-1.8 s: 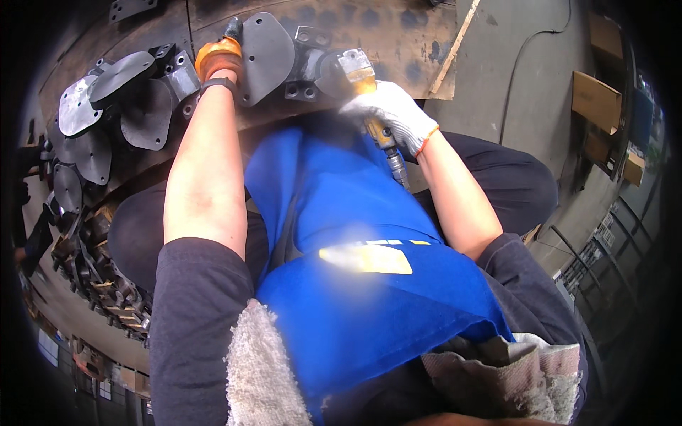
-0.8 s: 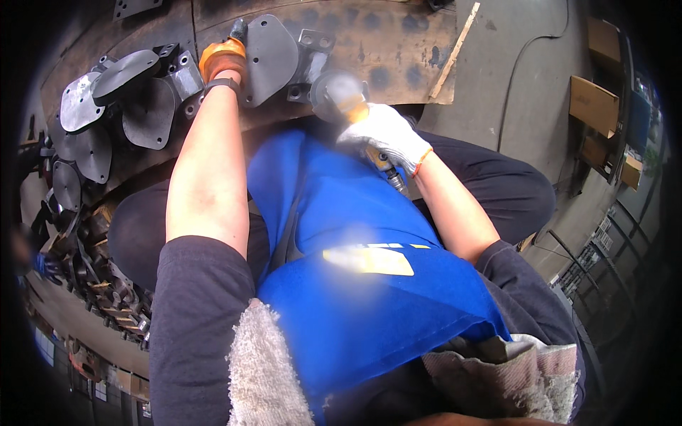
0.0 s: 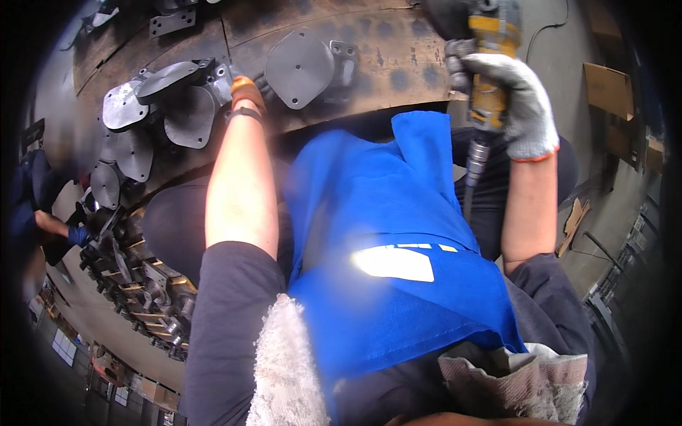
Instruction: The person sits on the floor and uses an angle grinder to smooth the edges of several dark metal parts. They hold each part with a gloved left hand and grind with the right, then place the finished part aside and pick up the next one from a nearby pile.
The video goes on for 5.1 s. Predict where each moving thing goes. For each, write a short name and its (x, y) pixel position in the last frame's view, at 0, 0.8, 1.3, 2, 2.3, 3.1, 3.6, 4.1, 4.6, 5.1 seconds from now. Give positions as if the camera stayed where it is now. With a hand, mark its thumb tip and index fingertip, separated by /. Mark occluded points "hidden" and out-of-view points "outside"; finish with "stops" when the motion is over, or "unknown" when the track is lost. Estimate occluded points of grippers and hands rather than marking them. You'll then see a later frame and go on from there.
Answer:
yellow angle grinder: (490, 66) (519, 69) (500, 40) (494, 50) (508, 58) (475, 41) (516, 75) (522, 75) (564, 82) (564, 92)
dark metal bracket with oval plate: (305, 69) (313, 66) (276, 99) (81, 205) (86, 180) (108, 198) (140, 189) (136, 202) stops
left hand: (262, 97)/(255, 89) (285, 61)/(268, 67) (273, 85)/(255, 92) (72, 191)/(75, 207) (79, 182)/(77, 198) (125, 201)/(127, 197) (159, 180)/(156, 175) (250, 222)/(251, 225) (168, 229)/(171, 224) outside
right hand: (481, 63)/(461, 58) (506, 63)/(492, 56) (484, 38)/(469, 33) (477, 44)/(468, 43) (493, 54)/(485, 53) (463, 36)/(451, 33) (502, 64)/(490, 59) (509, 59)/(494, 54) (564, 72)/(548, 52) (571, 89)/(555, 68)

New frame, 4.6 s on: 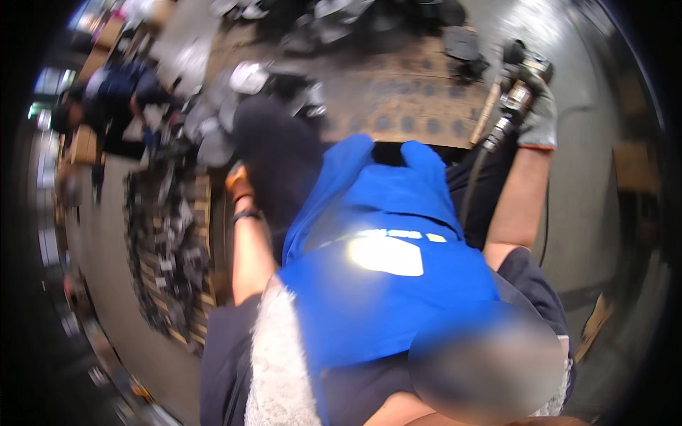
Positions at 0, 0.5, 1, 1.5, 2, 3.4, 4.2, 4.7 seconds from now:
yellow angle grinder: (524, 85) (533, 99) (539, 106) (535, 91) (504, 99) (427, 126) (432, 123) (426, 136)
dark metal bracket with oval plate: (464, 48) (464, 48) (455, 55) (429, 82) (390, 104) (385, 108) stops
left hand: (230, 167)/(232, 170) (366, 32)/(362, 33) (441, 57)/(438, 54) (416, 88)/(411, 95) (360, 98)/(360, 109) (370, 92)/(359, 100) (371, 86)/(360, 98) (370, 92)/(359, 102)
right hand: (519, 75)/(509, 69) (535, 92)/(525, 86) (534, 102)/(529, 102) (530, 83)/(519, 82) (495, 89)/(489, 92) (416, 133)/(418, 138) (421, 129)/(425, 134) (416, 146)/(420, 149)

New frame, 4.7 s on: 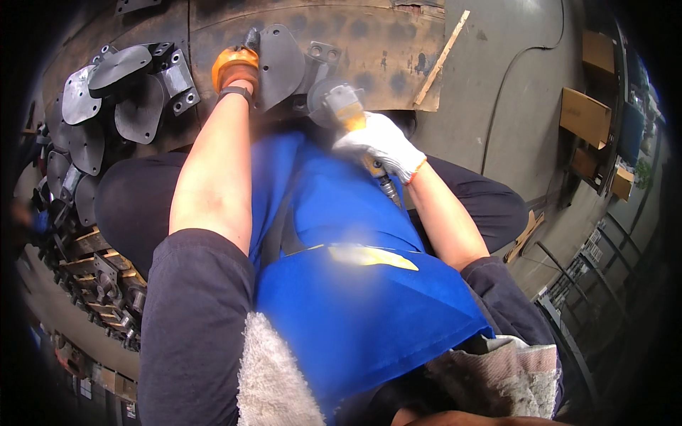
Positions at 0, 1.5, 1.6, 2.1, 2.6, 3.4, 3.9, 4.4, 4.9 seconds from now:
yellow angle grinder: (354, 124) (359, 127) (357, 127) (358, 116) (360, 121) (353, 125) (360, 125) (353, 124) (356, 103)
right hand: (341, 146)/(346, 142) (341, 147)/(349, 140) (340, 146)/(347, 137) (341, 137)/(349, 129) (341, 141)/(349, 133) (338, 144)/(347, 137) (345, 145)/(352, 139) (339, 142)/(341, 140) (342, 121)/(345, 127)

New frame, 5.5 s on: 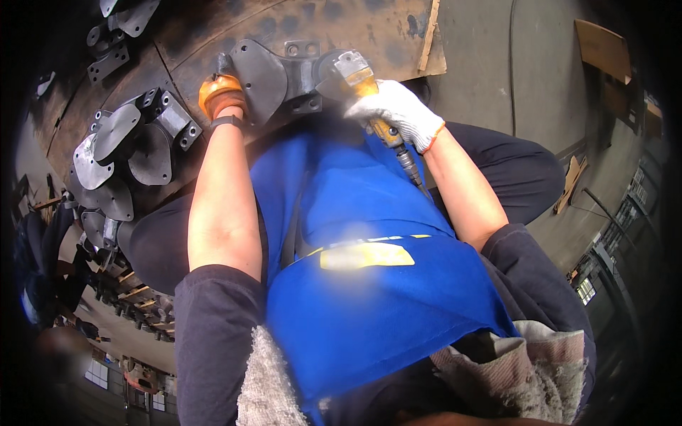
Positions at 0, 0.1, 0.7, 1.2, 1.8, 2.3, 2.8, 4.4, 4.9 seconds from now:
yellow angle grinder: (364, 91) (360, 94) (361, 104) (350, 107) (346, 108) (366, 116) (354, 115) (348, 114) (354, 109)
left hand: (225, 55)/(220, 79) (224, 56)/(219, 80) (227, 60)/(220, 80) (234, 67)/(222, 77) (238, 67)/(219, 76) (229, 70)/(219, 75) (229, 63)/(218, 78) (228, 73)/(220, 77) (235, 68)/(219, 76)
right hand: (351, 112)/(357, 115) (347, 116)/(353, 118) (347, 125)/(354, 124) (339, 133)/(344, 128) (338, 136)/(340, 127) (358, 142)/(363, 136) (346, 140)/(352, 133) (339, 138)/(344, 136) (343, 134)/(349, 135)

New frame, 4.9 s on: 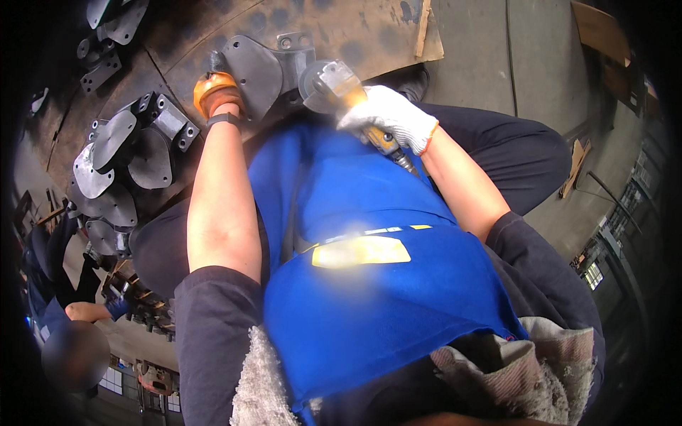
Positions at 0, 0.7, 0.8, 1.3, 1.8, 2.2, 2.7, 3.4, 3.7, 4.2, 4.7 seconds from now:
yellow angle grinder: (352, 98) (359, 94) (355, 91) (344, 87) (345, 86) (340, 76) (348, 85) (519, 72) (500, 53) (490, 42) (485, 35)
dark metal bracket with oval plate: (261, 75) (253, 69) (252, 72) (252, 73) (253, 75) (253, 76) (253, 74) (256, 65) (266, 58) (263, 87) (129, 236)
left hand: (230, 65)/(214, 74) (226, 71)/(213, 75) (228, 71)/(215, 80) (231, 85)/(214, 82) (233, 88)/(218, 87) (232, 81)/(218, 86) (235, 83)/(221, 86) (240, 70)/(223, 75) (231, 62)/(225, 67) (240, 75)/(230, 87) (98, 242)/(100, 257)
right hand: (342, 124)/(348, 124) (350, 123)/(351, 119) (344, 117)/(347, 114) (335, 110)/(339, 108) (335, 108)/(336, 105) (327, 96)/(333, 101) (337, 106)/(342, 107) (516, 86)/(492, 68) (498, 59)/(477, 49) (484, 39)/(460, 33) (476, 25)/(458, 24)

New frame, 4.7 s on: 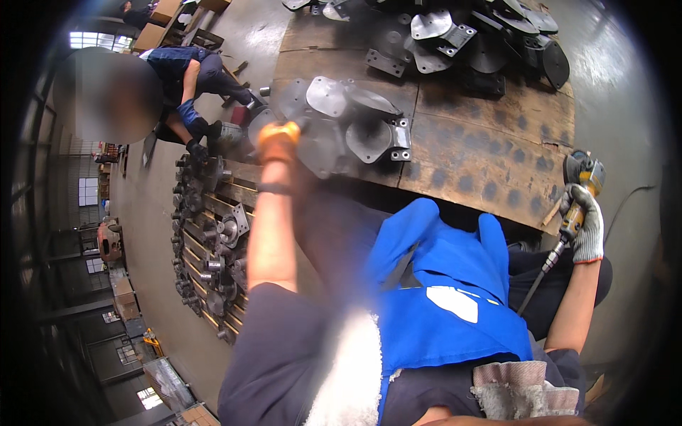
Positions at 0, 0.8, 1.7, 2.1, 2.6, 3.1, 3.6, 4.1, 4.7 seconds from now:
yellow angle grinder: (579, 198) (582, 202) (514, 186) (517, 190) (516, 189) (520, 217) stops
dark metal bracket with oval plate: (319, 147) (295, 132) (278, 142) stops
left hand: (305, 120)/(280, 128) (285, 136)/(294, 136) (339, 118)/(335, 105) (403, 150)/(414, 133) (404, 185)/(415, 171) (407, 183)/(421, 164) (398, 184)/(418, 163) (392, 189)/(412, 163) (423, 189)/(441, 161)
right hand: (576, 187)/(569, 187) (576, 195)/(572, 195) (504, 186)/(506, 184) (507, 190)/(511, 192) (503, 195)/(514, 187) (496, 182)/(512, 162) outside/(358, 413) outside/(354, 425) outside/(326, 425)

